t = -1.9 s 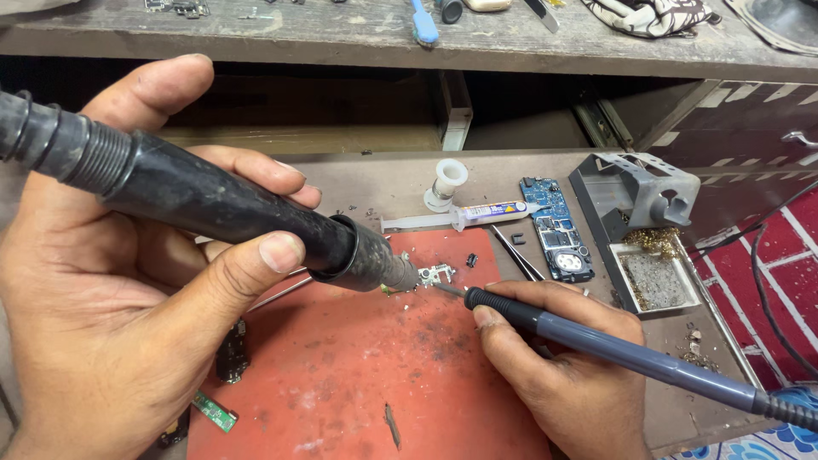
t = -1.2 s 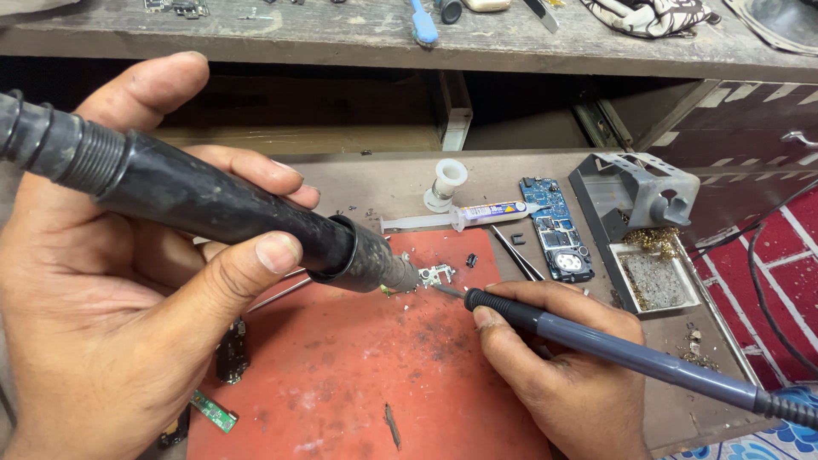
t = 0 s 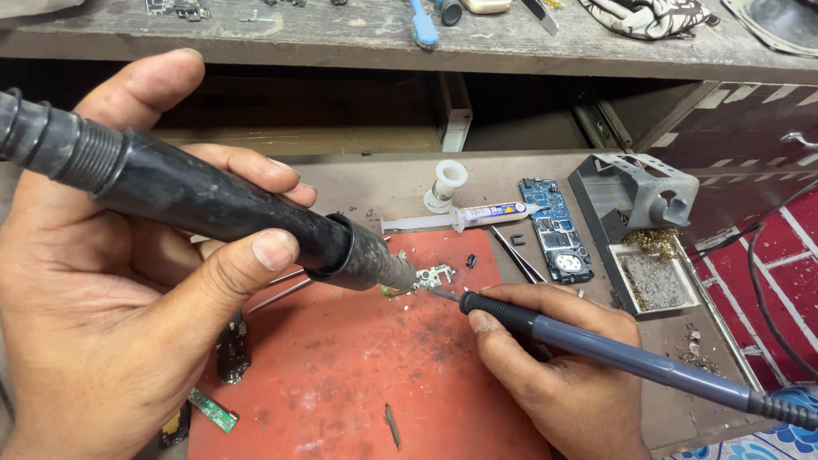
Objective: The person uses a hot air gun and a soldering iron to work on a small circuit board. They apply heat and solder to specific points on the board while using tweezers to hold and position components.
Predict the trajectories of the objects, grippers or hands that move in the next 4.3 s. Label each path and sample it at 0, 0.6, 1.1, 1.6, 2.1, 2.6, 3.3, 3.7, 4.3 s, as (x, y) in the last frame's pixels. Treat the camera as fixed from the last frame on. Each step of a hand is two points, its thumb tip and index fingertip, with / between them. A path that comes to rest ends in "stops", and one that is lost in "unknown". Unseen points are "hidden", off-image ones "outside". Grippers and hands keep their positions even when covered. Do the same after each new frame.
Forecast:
black hot air gun: (230, 206) (220, 201) (220, 203) (203, 194) stops
blue-grey soldering iron: (598, 348) (591, 351) (590, 351) (579, 356) (594, 347) (599, 294) (587, 298) stops
left hand: (287, 238)/(179, 65) (272, 232)/(166, 61) (274, 233)/(168, 57) (260, 221)/(143, 43) (259, 224)/(152, 50) stops
right hand: (485, 321)/(485, 300) (472, 326)/(478, 301) (473, 325)/(476, 301) (461, 325)/(465, 300) (481, 315)/(486, 280) (494, 283)/(489, 263) (480, 299)/(477, 276) stops

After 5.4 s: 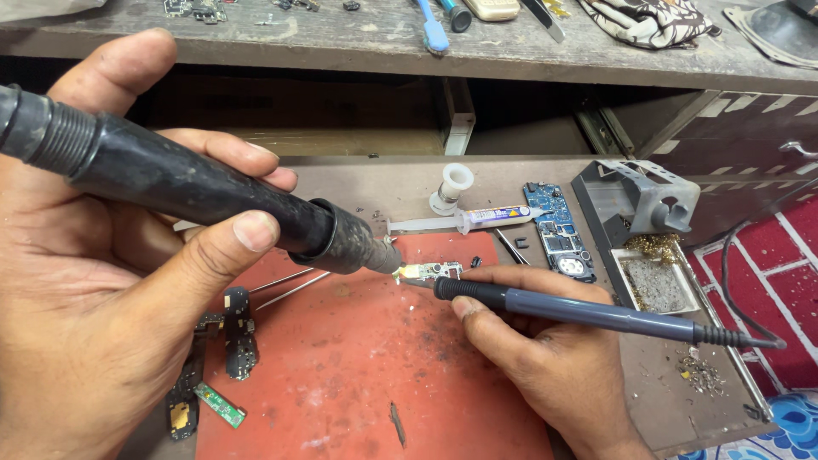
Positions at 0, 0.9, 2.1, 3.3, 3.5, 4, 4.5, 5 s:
black hot air gun: (210, 190) (209, 192) (221, 195) (245, 152) (401, 125) (700, 129) (756, 124) (716, 140)
blue-grey soldering iron: (567, 309) (565, 316) (570, 314) (760, 330) outside outside outside outside
left hand: (266, 222)/(154, 52) (264, 224)/(150, 53) (267, 221)/(166, 65) (311, 189)/(179, 42) (453, 166)/(355, 5) (715, 168)/(721, 38) (777, 156)/(815, 14) (734, 186)/(732, 65)
right hand: (463, 303)/(463, 285) (462, 307)/(462, 285) (463, 307)/(463, 286) (621, 287)/(612, 257) (776, 259)/(780, 251) (732, 209)/(736, 222) (720, 218)/(731, 230) (706, 234)/(755, 216)

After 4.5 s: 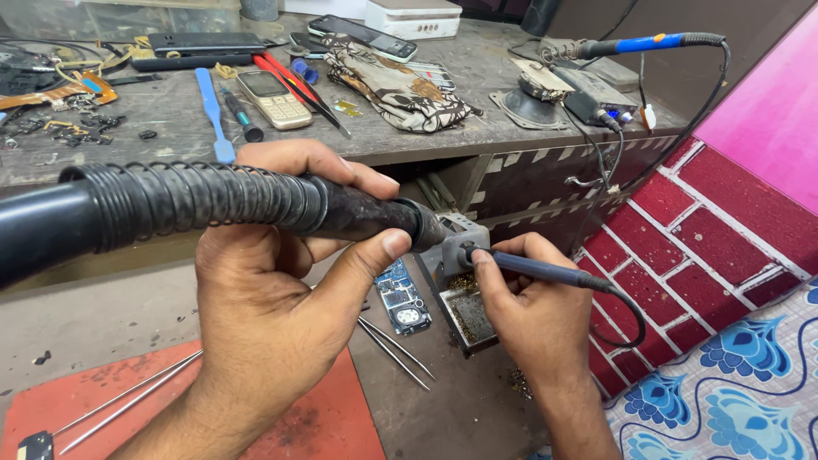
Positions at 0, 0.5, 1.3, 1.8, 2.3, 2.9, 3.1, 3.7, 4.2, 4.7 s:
black hot air gun: (364, 217) (351, 228) (246, 278) (47, 292) outside outside outside hidden hidden hidden
blue-grey soldering iron: (532, 267) (537, 270) (490, 303) stops
left hand: (402, 231)/(353, 158) (388, 253)/(332, 186) (324, 302)/(216, 250) (120, 403)/outside outside outside outside unknown
right hand: (480, 254)/(493, 261) (477, 267)/(513, 246) (409, 285)/(340, 296) (180, 259)/(137, 299) outside (43, 154)/(54, 94) outside outside outside outside

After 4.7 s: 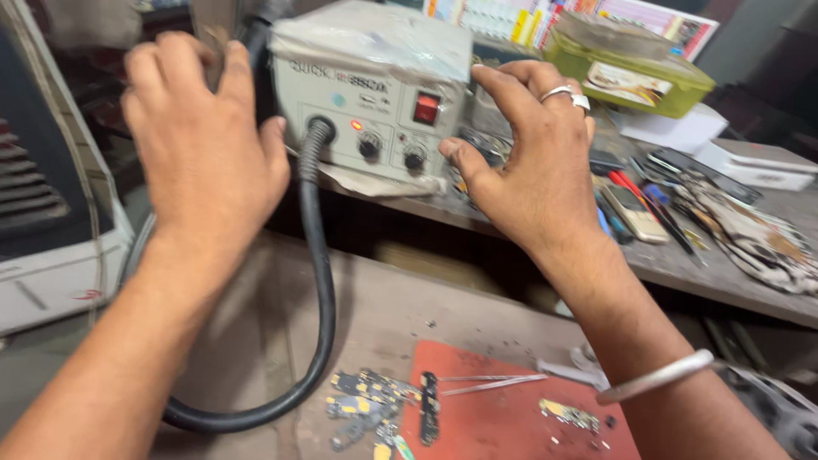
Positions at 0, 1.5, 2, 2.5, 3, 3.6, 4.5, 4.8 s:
left hand: (277, 126)/(233, 59) outside (784, 340)/(795, 326) (806, 364)/outside outside outside outside outside
right hand: (450, 151)/(481, 73) outside outside outside outside outside outside outside

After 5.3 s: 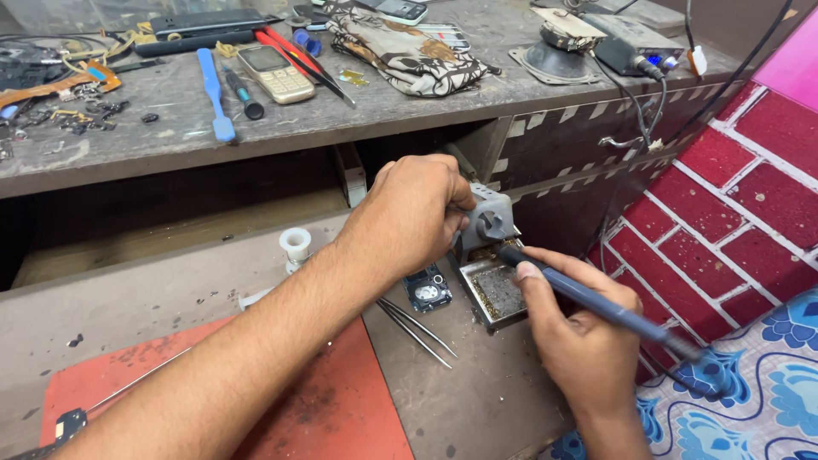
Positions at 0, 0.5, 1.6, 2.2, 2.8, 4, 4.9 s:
blue-grey soldering iron: (582, 295) (680, 367) (561, 306) (516, 297) (459, 232) (433, 233) (438, 233)
dark metal tweezers: (415, 328) (415, 328) (364, 278) (156, 283) (219, 169) (277, 230) (264, 226)
left hand: (461, 221)/(469, 207) (456, 220)/(467, 199) (333, 270)/(345, 260) (201, 290)/(189, 283) (264, 197)/(268, 182) (295, 249)/(291, 230) (290, 240)/(288, 218)
right hand: (523, 265)/(522, 248) (635, 326)/(600, 303) (550, 281)/(517, 263) (479, 270)/(458, 254) (404, 232)/(404, 229) (382, 238)/(382, 240) (387, 235)/(385, 240)

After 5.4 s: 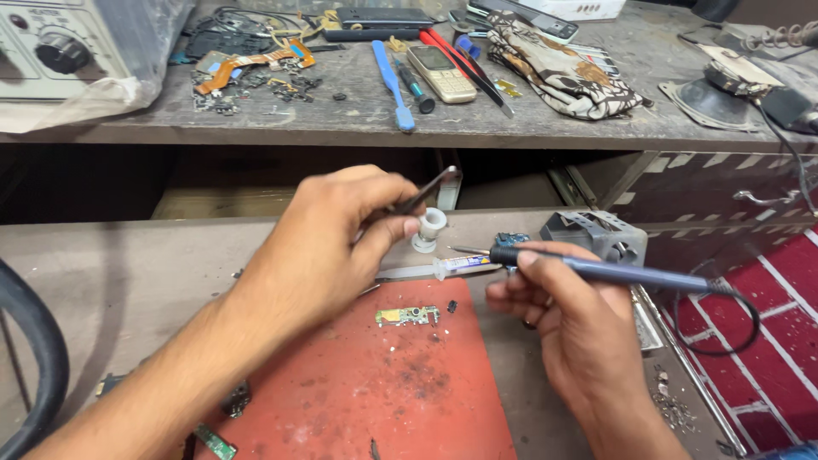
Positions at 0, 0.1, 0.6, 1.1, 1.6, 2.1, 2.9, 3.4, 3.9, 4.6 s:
blue-grey soldering iron: (591, 270) (592, 294) (562, 348) (562, 350) (556, 356) (550, 357) (551, 357) (552, 359) (552, 358) (546, 358)
dark metal tweezers: (415, 201) (403, 224) (356, 277) (358, 278) (360, 283) stops
left hand: (414, 222)/(419, 206) (405, 241)/(410, 223) (373, 298)/(371, 287) (374, 298)/(373, 290) stops
right hand: (537, 259)/(523, 250) (527, 283)/(513, 262) (480, 336)/(478, 315) (473, 341)/(473, 326) (468, 347)/(467, 325) (458, 344)/(461, 328) (462, 346)/(465, 330) (462, 349)/(466, 329) (465, 350)/(467, 332) (454, 347)/(458, 327)

